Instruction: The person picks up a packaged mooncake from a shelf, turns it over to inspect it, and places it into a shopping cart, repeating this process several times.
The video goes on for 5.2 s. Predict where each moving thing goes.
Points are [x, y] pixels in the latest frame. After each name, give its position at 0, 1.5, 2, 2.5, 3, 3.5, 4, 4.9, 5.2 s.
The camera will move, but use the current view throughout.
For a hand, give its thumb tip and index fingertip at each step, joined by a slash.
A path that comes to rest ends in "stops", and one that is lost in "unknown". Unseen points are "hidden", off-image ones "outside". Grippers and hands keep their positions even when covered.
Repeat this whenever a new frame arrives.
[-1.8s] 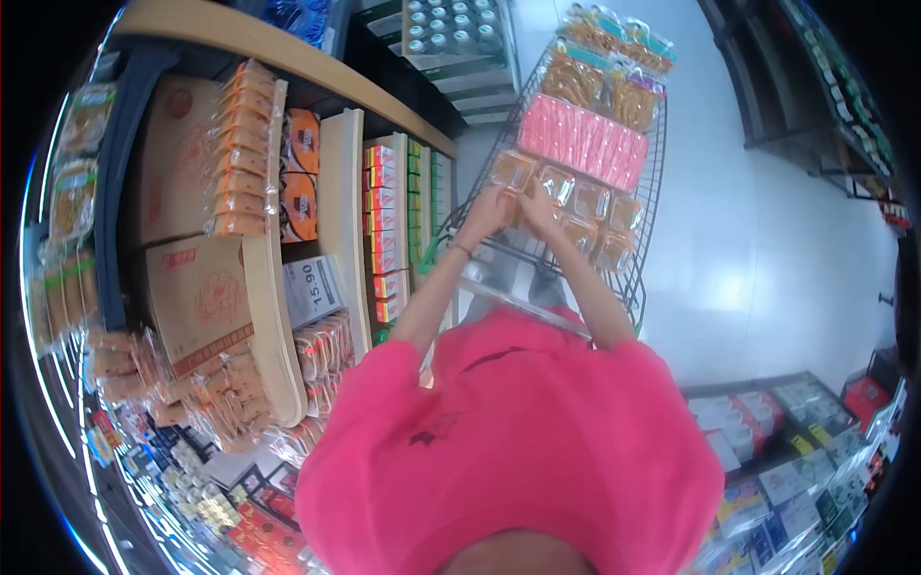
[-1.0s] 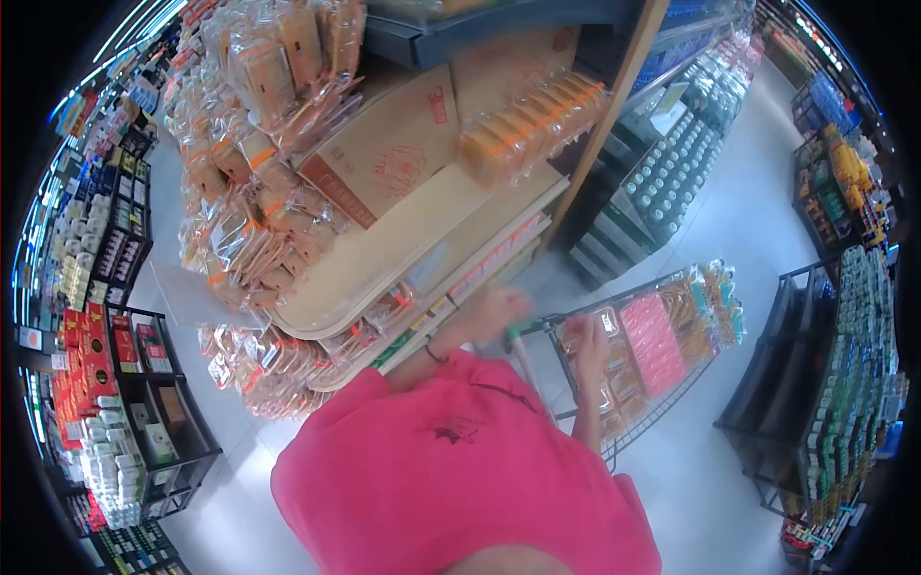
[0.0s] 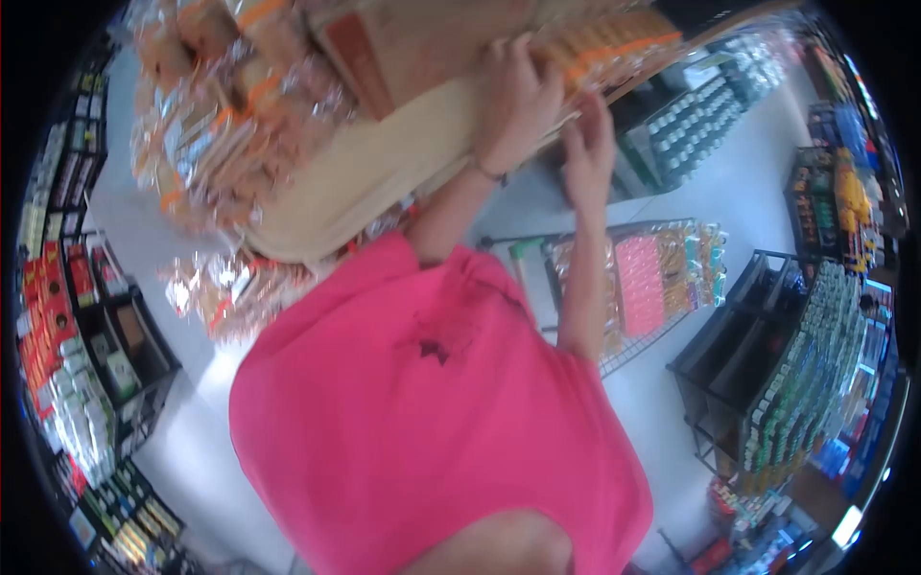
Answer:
clear-wrapped mooncake with orange stripe: [555, 66] [688, 230] [676, 241] [647, 235] [597, 294] [615, 310] [608, 292] stops
left hand: [550, 64]/[525, 38] [672, 284]/[701, 188] [664, 287]/[682, 181] [655, 279]/[667, 202] [602, 299]/[614, 273] [610, 316]/[627, 296] [613, 303]/[617, 284] [601, 305]/[611, 291] [604, 307]/[616, 290]
right hand: [567, 123]/[592, 93] [689, 293]/[724, 243] [676, 311]/[722, 260] [649, 304]/[685, 262] [595, 322]/[609, 305] [612, 328]/[614, 321] [608, 305]/[618, 298] [602, 311]/[613, 304] [599, 310]/[611, 304]

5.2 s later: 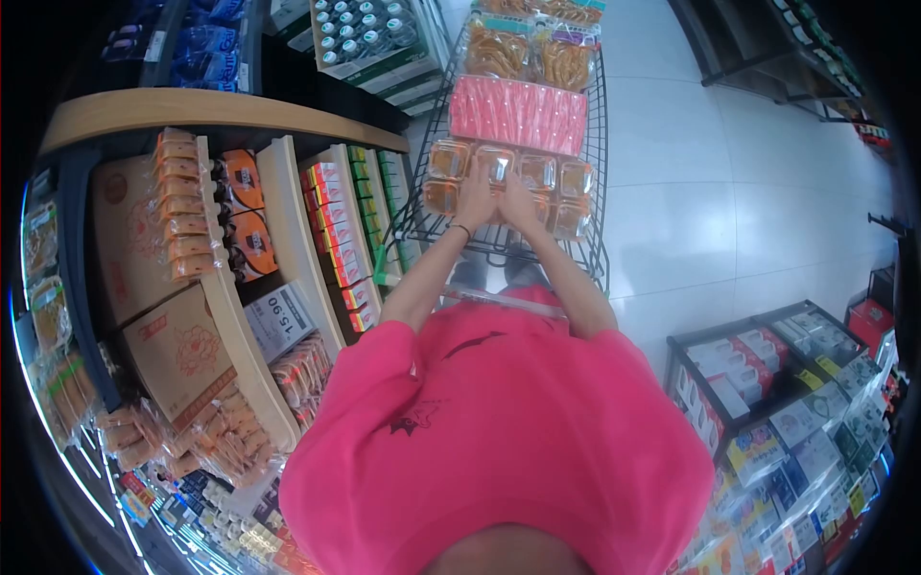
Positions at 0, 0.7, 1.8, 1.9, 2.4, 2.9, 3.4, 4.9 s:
clear-wrapped mooncake with orange stripe: [191, 266] [191, 266] [191, 266] [191, 266] [186, 263] [188, 259] [206, 260] [202, 327]
left hand: [496, 191]/[484, 164] [494, 189]/[481, 162] [194, 314]/[202, 304] [185, 316]/[183, 306] [176, 302]/[155, 298] [177, 300]/[159, 295] [191, 290]/[184, 284] [214, 407]/[164, 376]
right hand: [503, 192]/[507, 172] [497, 191]/[504, 170] [272, 247]/[290, 248] [240, 265]/[252, 261] [214, 285]/[188, 267] [216, 292]/[189, 273] [226, 288]/[198, 271] [219, 394]/[186, 332]

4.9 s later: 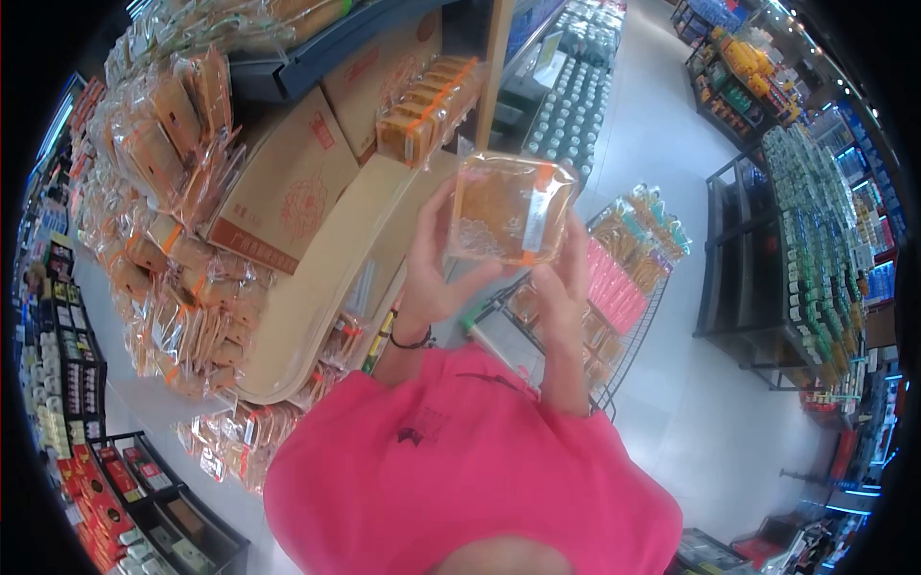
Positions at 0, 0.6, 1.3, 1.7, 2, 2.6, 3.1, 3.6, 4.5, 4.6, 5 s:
clear-wrapped mooncake with orange stripe: [511, 208] [535, 242] [549, 315] [594, 339] [597, 335] stops
left hand: [503, 268]/[458, 178] [526, 304]/[480, 200] [546, 337]/[546, 297] [592, 350]/[598, 324] [594, 341]/[599, 326] [593, 339]/[597, 326] [599, 350]/[598, 335] [592, 342]/[593, 333] [468, 283]/[467, 268] [463, 265]/[463, 248] [400, 149]/[380, 128]
right hand: [534, 266]/[558, 200] [558, 303]/[588, 225] [557, 342]/[573, 316] [595, 351]/[603, 341] [603, 347]/[611, 338] [604, 347]/[606, 346] [601, 348]/[617, 334] [594, 349]/[609, 341] [508, 298]/[511, 290] [496, 283]/[497, 272] [439, 171]/[449, 147]

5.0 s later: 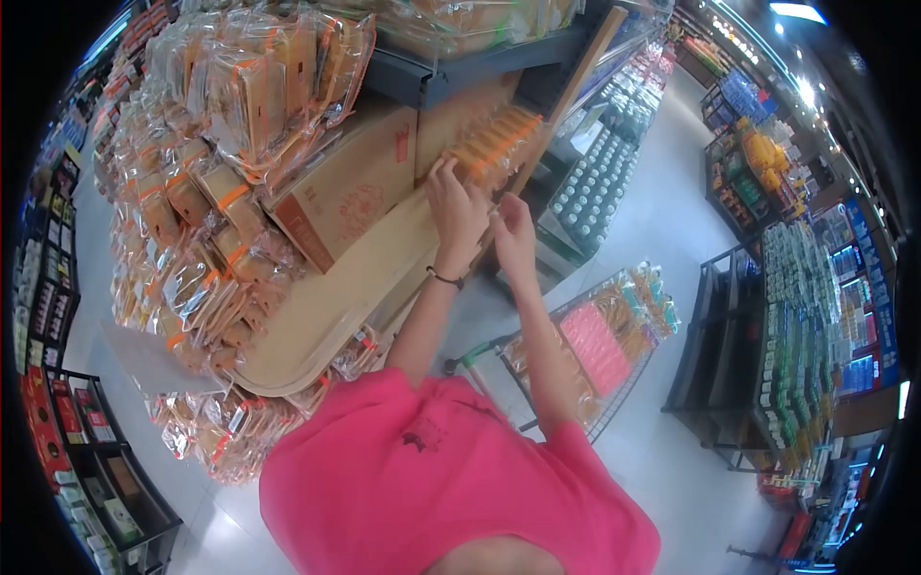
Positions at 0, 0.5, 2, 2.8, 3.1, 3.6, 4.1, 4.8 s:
clear-wrapped mooncake with orange stripe: [463, 170] [459, 170] [528, 268] [537, 302] [557, 309] [606, 355] [622, 390] [607, 405]
left hand: [468, 185]/[455, 160] [457, 184]/[441, 160] [516, 301]/[510, 247] [548, 330]/[530, 263] [573, 334]/[561, 275] [623, 364]/[627, 326] [634, 400]/[644, 371] [614, 401]/[616, 386]
right hand: [495, 215]/[507, 196] [478, 211]/[491, 184] [545, 302]/[563, 264] [564, 338]/[587, 296] [590, 353]/[606, 317] [631, 385]/[634, 369] [641, 416]/[642, 404] [625, 420]/[625, 414]

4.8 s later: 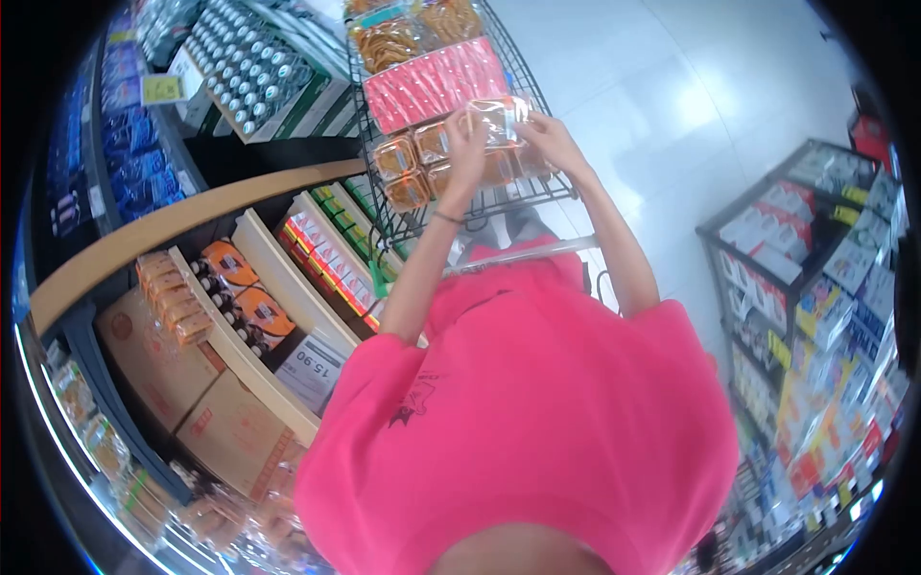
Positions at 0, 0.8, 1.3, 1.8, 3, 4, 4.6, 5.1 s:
clear-wrapped mooncake with orange stripe: [498, 122] [521, 118] [521, 115] [497, 59] stops
wire shopping cart: [448, 118] [448, 118] [448, 118] [448, 118] [433, 144] [427, 101] [424, 68] [425, 66]
left hand: [485, 124]/[467, 108] [517, 139]/[505, 114] [526, 156]/[521, 136] [422, 232]/[423, 226] [441, 288]/[423, 280] [443, 241]/[421, 237] [414, 195]/[402, 197] [414, 194]/[406, 197]
right hand: [518, 127]/[514, 114] [539, 118]/[543, 115] [528, 143]/[526, 135] [578, 140]/[573, 130] [544, 228]/[556, 228] [541, 183]/[551, 182] [518, 149]/[532, 158] [486, 159]/[485, 151]

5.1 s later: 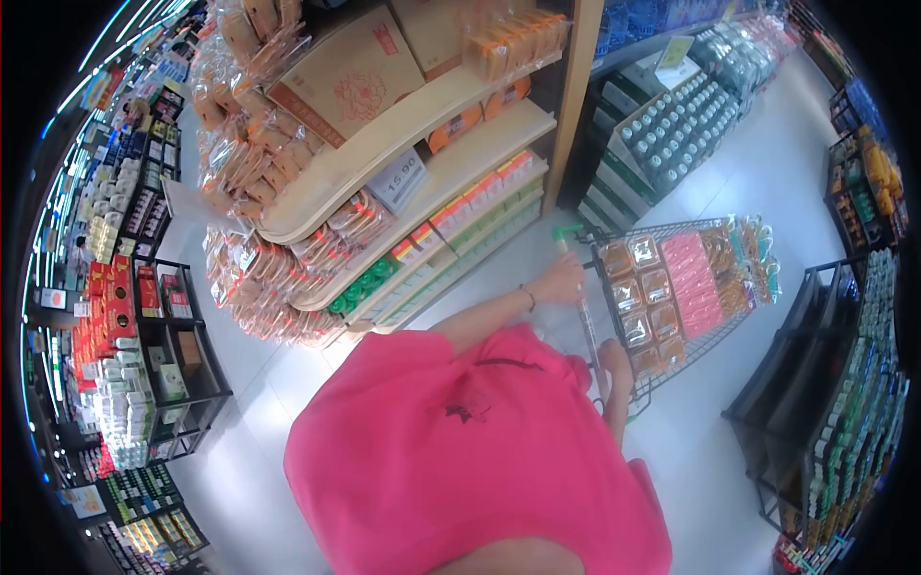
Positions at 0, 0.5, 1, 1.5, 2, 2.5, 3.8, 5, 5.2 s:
clear-wrapped mooncake with orange stripe: [488, 56] [488, 56] [488, 56] [482, 58] [485, 55] [491, 65] [516, 72] [633, 258] [620, 279]
left hand: [583, 296]/[578, 287] [546, 244]/[550, 237] [459, 78]/[455, 66] [465, 54]/[453, 40] [473, 52]/[458, 39] [445, 51]/[450, 37] [487, 58]/[488, 29] [629, 253]/[638, 236] [619, 275]/[626, 256]
right hand: [601, 348]/[604, 345] [584, 288]/[590, 280] [547, 147]/[540, 131] [493, 94]/[508, 63] [481, 90]/[503, 61] [488, 88]/[508, 57] [524, 104]/[558, 66] [650, 273]/[658, 262] [631, 292]/[634, 286]

